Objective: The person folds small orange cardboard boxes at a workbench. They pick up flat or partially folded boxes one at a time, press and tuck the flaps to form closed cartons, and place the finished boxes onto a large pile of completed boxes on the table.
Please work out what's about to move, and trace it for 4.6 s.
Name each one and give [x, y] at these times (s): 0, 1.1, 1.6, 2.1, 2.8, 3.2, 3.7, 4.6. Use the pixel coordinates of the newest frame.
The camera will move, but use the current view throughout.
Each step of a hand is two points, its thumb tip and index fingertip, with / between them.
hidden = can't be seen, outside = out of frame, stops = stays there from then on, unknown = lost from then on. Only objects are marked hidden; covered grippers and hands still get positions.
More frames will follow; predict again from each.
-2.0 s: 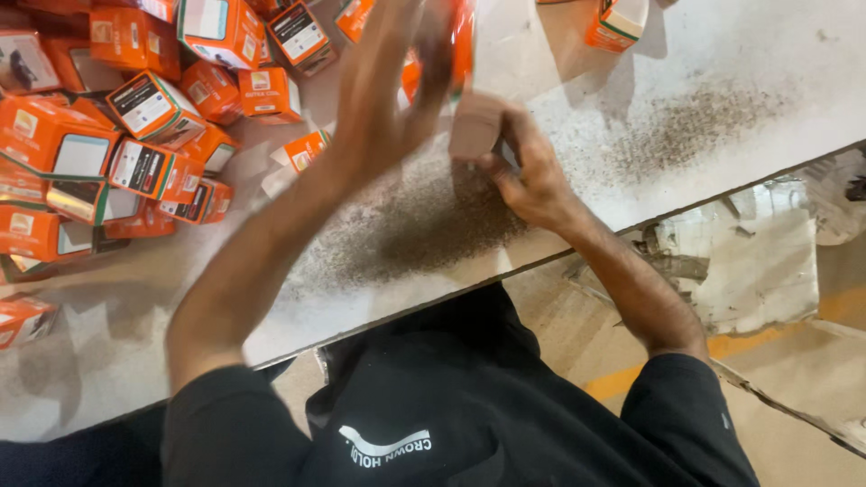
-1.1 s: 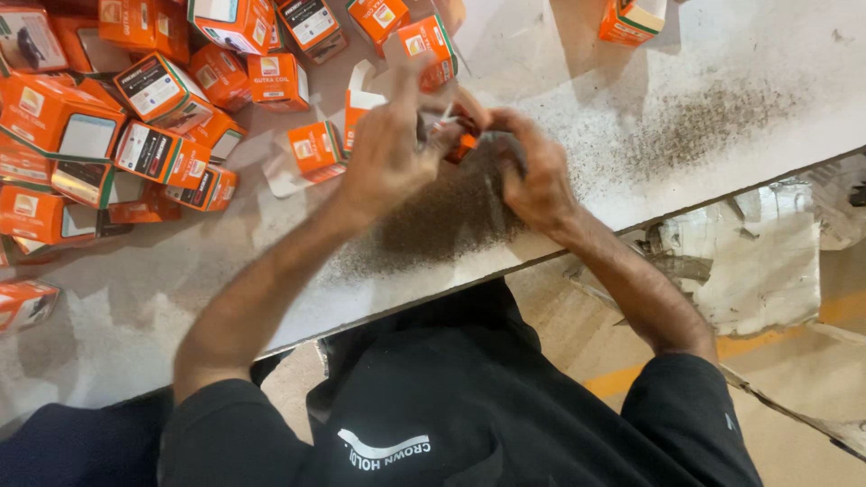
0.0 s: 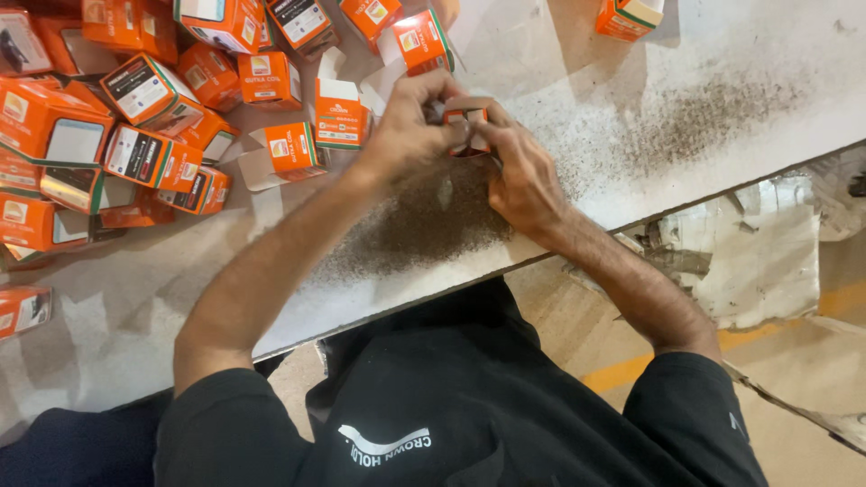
small orange carton: [628, 16] [628, 16] [589, 76] [474, 141] [460, 148] [452, 138] [448, 141] [457, 145]
orange plastic packet: hidden hidden hidden [448, 36] [455, 148] [450, 137] [437, 146] hidden
left hand: [478, 129]/[472, 109] [378, 69]/[391, 30] outside [450, 72]/[419, 50] [450, 163]/[439, 149] [447, 141]/[444, 116] [430, 146]/[447, 127] [446, 171]/[446, 158]
right hand: [493, 160]/[483, 122] [542, 76]/[643, 7] [550, 87]/[618, 27] [471, 166]/[473, 111] [454, 179]/[453, 122] [455, 179]/[467, 119] [475, 168]/[453, 127] [467, 175]/[483, 143]

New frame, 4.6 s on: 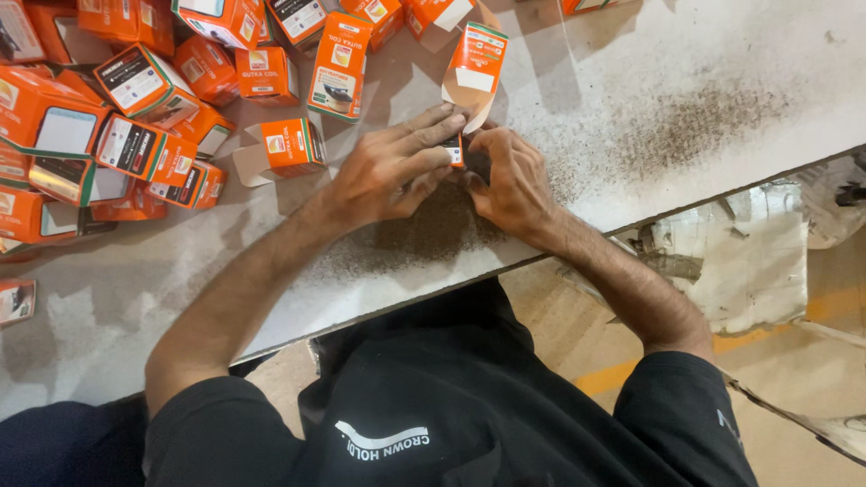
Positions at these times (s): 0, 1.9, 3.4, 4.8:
small orange carton: [475, 68] [480, 126] [454, 129] hidden
orange plastic packet: hidden [488, 41] [443, 144] hidden
left hand: [443, 171]/[443, 158] [474, 18]/outside [430, 126]/[452, 115] [352, 39]/[350, 4]
right hand: [463, 177]/[480, 145] [463, 156]/[471, 83] [463, 167]/[465, 125] [507, 102]/[633, 63]

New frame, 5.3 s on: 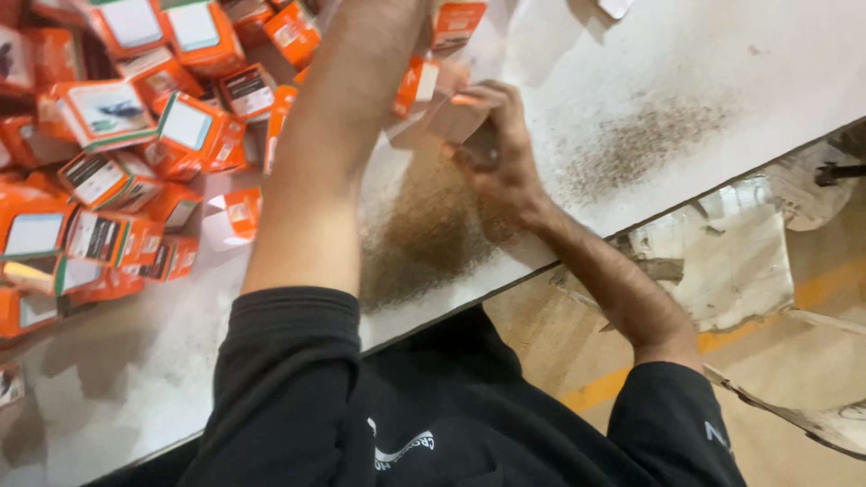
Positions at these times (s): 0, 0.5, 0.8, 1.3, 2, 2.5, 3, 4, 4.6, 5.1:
small orange carton: [464, 119] [451, 157] [449, 171] [439, 154] [412, 158] [417, 167] [429, 169] hidden hidden hidden
small orange carton: hidden hidden hidden hidden [461, 62] [461, 62] [461, 62] [472, 47] [451, 132] [441, 173]
orange plastic packet: hidden [441, 91] [439, 184] [418, 151] [410, 160] hidden hidden hidden hidden hidden
right hand: [450, 151]/[468, 94] [445, 168]/[434, 127] [443, 180]/[428, 133] [441, 177]/[435, 123] [440, 180]/[412, 140] [431, 184]/[429, 169] [436, 185]/[445, 149] [475, 56]/[482, 20] [440, 160]/[442, 94] [427, 193]/[422, 162]

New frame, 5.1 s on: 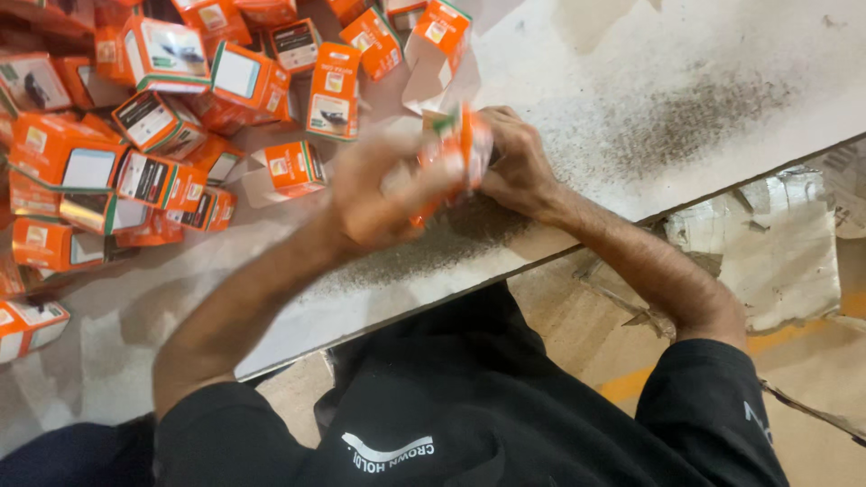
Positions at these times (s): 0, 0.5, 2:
small orange carton: [476, 146] [454, 139] [447, 142]
orange plastic packet: [451, 160] [434, 136] hidden
left hand: [454, 153]/[462, 132] [442, 166]/[447, 133] [438, 168]/[442, 148]
right hand: [459, 169]/[457, 135] [446, 173]/[454, 131] [460, 164]/[473, 110]

